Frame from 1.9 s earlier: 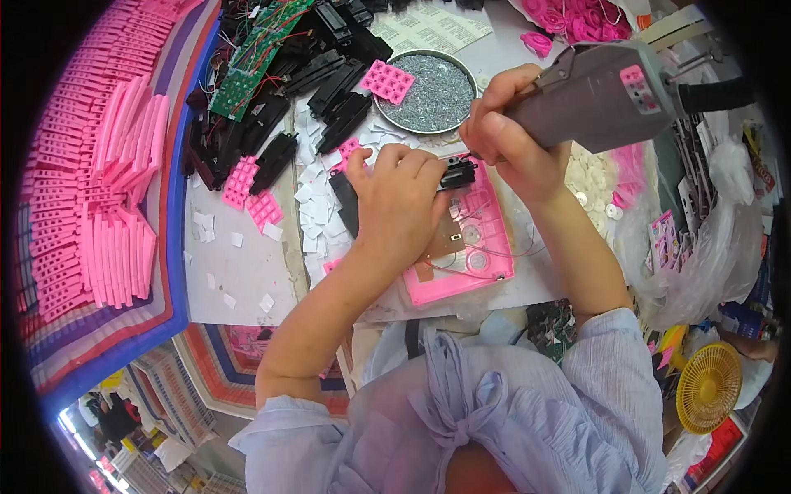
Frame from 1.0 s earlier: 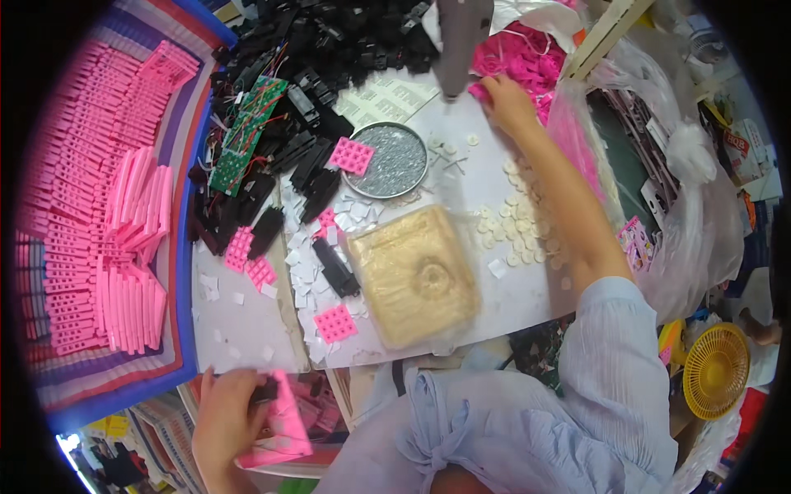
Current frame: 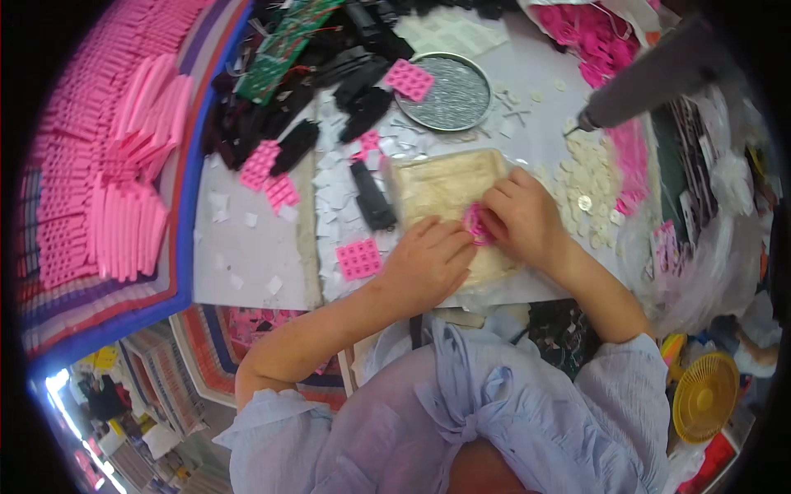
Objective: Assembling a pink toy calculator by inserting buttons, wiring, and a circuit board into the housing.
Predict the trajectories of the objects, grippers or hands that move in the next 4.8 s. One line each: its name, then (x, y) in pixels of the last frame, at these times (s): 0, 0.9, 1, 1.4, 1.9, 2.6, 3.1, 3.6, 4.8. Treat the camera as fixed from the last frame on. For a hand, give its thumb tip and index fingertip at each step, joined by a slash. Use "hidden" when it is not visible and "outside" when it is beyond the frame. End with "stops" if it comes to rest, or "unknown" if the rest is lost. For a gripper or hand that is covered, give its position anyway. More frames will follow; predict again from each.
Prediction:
pink plastic housing panel: hidden (123, 71) (209, 49) (451, 232) (407, 218) (511, 239) (441, 125) (433, 168) (438, 184)
Hello Kitty printed card: (665, 251) (665, 251) (665, 251) (665, 251) (663, 255) (525, 233) (590, 175) (427, 203) (427, 208)
left hand: (465, 278)/(478, 251) (150, 93)/(129, 100) (241, 109)/(207, 110) (410, 233)/(386, 166) (380, 229)/(347, 160) (448, 213)/(481, 204) (491, 246)/(460, 179) (390, 206)/(364, 160) (429, 226)/(341, 153)
right hand: (487, 215)/(490, 210) (509, 223)/(509, 207) (484, 232)/(476, 173) (493, 279)/(465, 240) (667, 241)/(680, 214) (549, 313)/(560, 319) (585, 223)/(614, 183) (494, 218)/(473, 166) (469, 277)/(462, 178)

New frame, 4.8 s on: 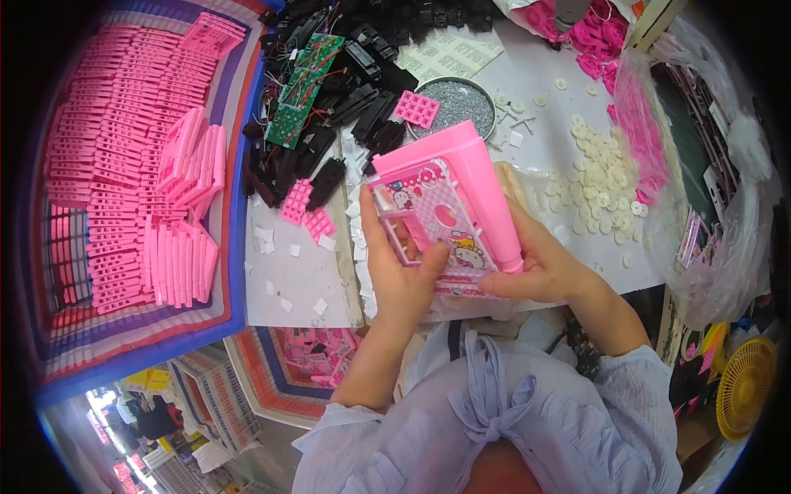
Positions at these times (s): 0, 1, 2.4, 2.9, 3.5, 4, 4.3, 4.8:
pink plastic housing panel: (447, 204) (446, 225) (454, 211) (476, 227) stops
Hello Kitty printed card: (433, 228) (438, 248) hidden hidden hidden hidden hidden hidden
small white plastic disc: hidden hidden hidden hidden hidden (541, 190) (503, 229) hidden
left hand: (445, 243)/(362, 188) (444, 261)/(366, 208) (409, 233)/(403, 211) (451, 305)/(465, 277) (478, 299)/(485, 264) (502, 266)/(498, 245) (501, 240)/(498, 245) (480, 267)/(485, 246)
right hand: (476, 284)/(462, 197) (474, 306)/(450, 218) (521, 208)/(504, 171) (523, 252)/(508, 206) (582, 177)/(581, 166) (546, 202)/(538, 188) (513, 231)/(511, 213) (508, 233)/(506, 222)

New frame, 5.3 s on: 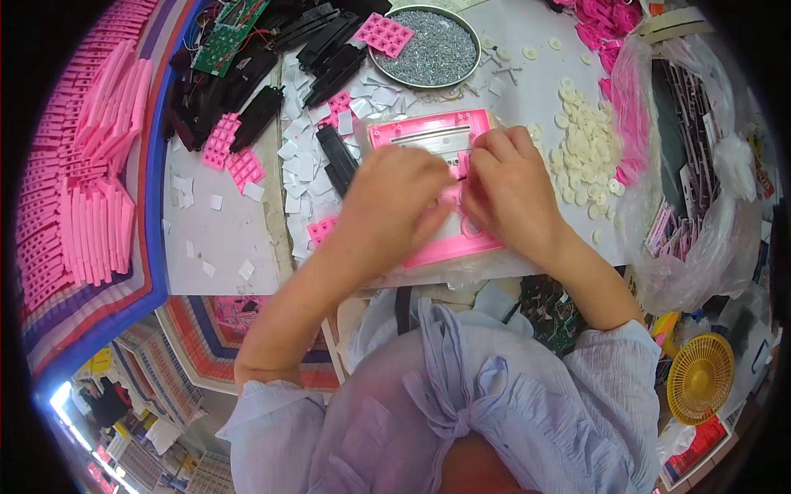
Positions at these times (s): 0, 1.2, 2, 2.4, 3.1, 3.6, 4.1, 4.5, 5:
gray electric screwdriver: hidden (677, 199) (578, 173) (691, 87) (668, 23) stops
pink button keypad: (384, 35) (384, 35) (384, 35) (384, 35) (384, 17) (410, 177) (425, 206) (409, 187) hidden
green and brown wired circuit board: (214, 52) (214, 52) (214, 52) (214, 52) (214, 52) (214, 52) (214, 52) (214, 52) (231, 37)
left hand: (440, 192)/(444, 173) (467, 215)/(467, 206) (457, 221)/(463, 214) (323, 138)/(336, 125) (356, 24)/(359, 20) (380, 195)/(400, 180) (367, 240)/(375, 220) (402, 238)/(412, 216) (224, 42)/(194, 52)
right hand: (475, 183)/(478, 162) (556, 215)/(545, 128) (469, 197)/(480, 162) (606, 85)/(614, 34) (564, 139)/(589, 92) (475, 193)/(448, 150) (441, 211)/(435, 194) (426, 191)/(419, 149) (420, 273)/(401, 186)

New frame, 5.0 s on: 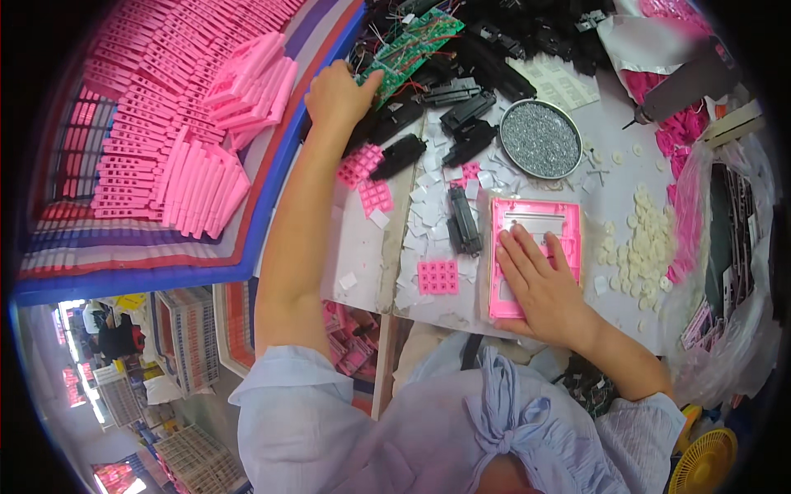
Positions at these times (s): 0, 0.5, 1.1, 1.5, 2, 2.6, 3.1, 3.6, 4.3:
green and brown wired circuit board: (388, 74) (386, 65) (484, 244) (551, 283) (490, 261) (482, 247) (507, 290) (526, 362) (520, 256)
left hand: (383, 77)/(351, 73) (393, 77)/(368, 79) (474, 303)/(480, 297) (452, 382)/(447, 383) (490, 272)/(503, 251) (473, 234)/(493, 225) (505, 297)/(518, 281) (524, 372)/(545, 350) (484, 332)/(488, 298)
right hand: (499, 325)/(505, 250) (500, 322)/(503, 253) (526, 232)/(510, 227) (585, 222)/(567, 226) (582, 187)/(527, 191) (574, 277)/(544, 281) (562, 316)/(547, 314) (547, 373)/(539, 323) (524, 247)/(524, 229)

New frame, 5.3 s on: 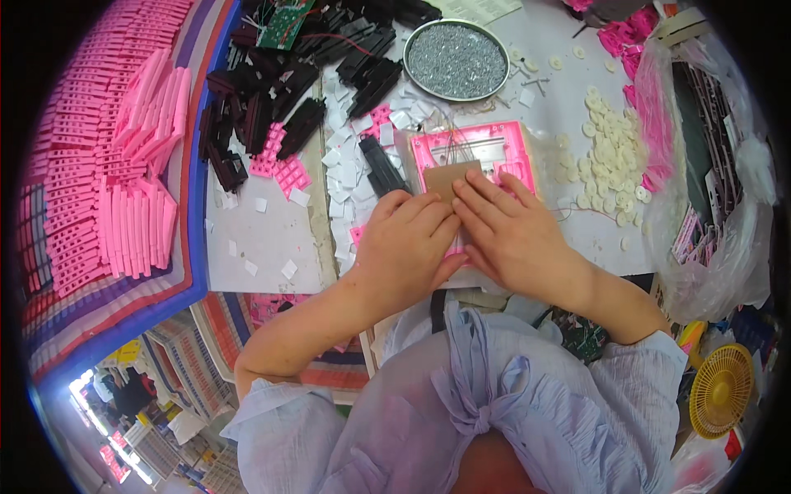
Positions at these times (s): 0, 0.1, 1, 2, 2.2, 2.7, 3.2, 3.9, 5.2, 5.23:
gray electric screwdriver: (612, 10) (612, 10) (673, 57) (698, 266) (666, 172) (581, 163) (642, 176) (671, 206) (648, 189) (652, 190)
left hand: (457, 257)/(459, 218) (453, 209)/(459, 179) (476, 141)/(470, 135) (485, 260)/(475, 250) (455, 225)/(437, 225) (470, 228)/(462, 225) (481, 214)/(470, 209) (482, 223)/(474, 220) (478, 213)/(474, 205) (479, 212)/(475, 204)
right hand: (472, 247)/(464, 204) (474, 242)/(465, 201) (599, 94)/(562, 15) (629, 315)/(653, 228) (549, 184)/(557, 138) (468, 168)/(486, 148) (541, 192)/(540, 132) (563, 228)/(574, 160) (550, 222)/(550, 152) (551, 221)/(552, 154)

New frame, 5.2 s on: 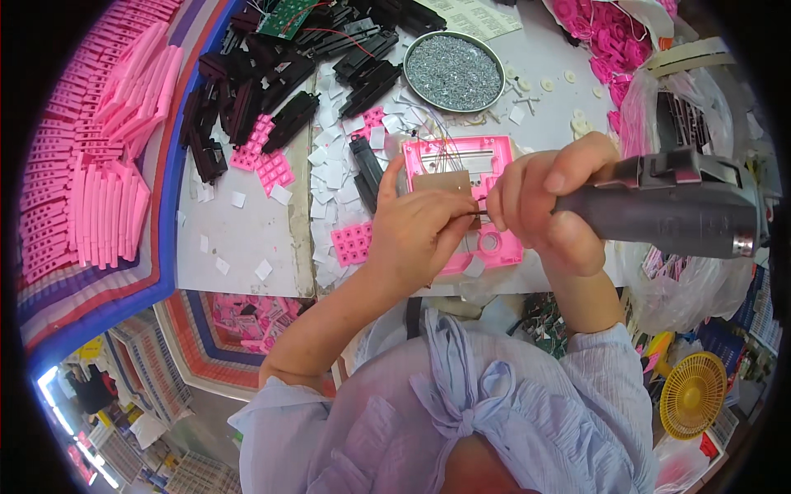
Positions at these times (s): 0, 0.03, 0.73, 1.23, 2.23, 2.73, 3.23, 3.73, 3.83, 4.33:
gray electric screwdriver: (649, 207) (652, 208) (590, 226) (572, 228) (600, 241) (552, 163) (514, 143) (591, 49) (591, 49) hidden
left hand: (465, 221)/(463, 213) (467, 221)/(464, 212) (441, 65)/(437, 70) (421, 155)/(405, 161) (444, 241)/(436, 238) (448, 278)/(422, 239) (400, 257)/(400, 229) (469, 262)/(473, 252) (459, 245)/(460, 237) (432, 227)/(439, 231)
right hand: (557, 231)/(561, 168) (557, 231)/(563, 170) (472, 248)/(491, 209) (454, 238)/(473, 213) (494, 267)/(497, 217) (429, 182)/(445, 154) (405, 180)/(412, 159) (527, 140)/(546, 90) (505, 200)/(505, 163) (456, 226)/(456, 215)

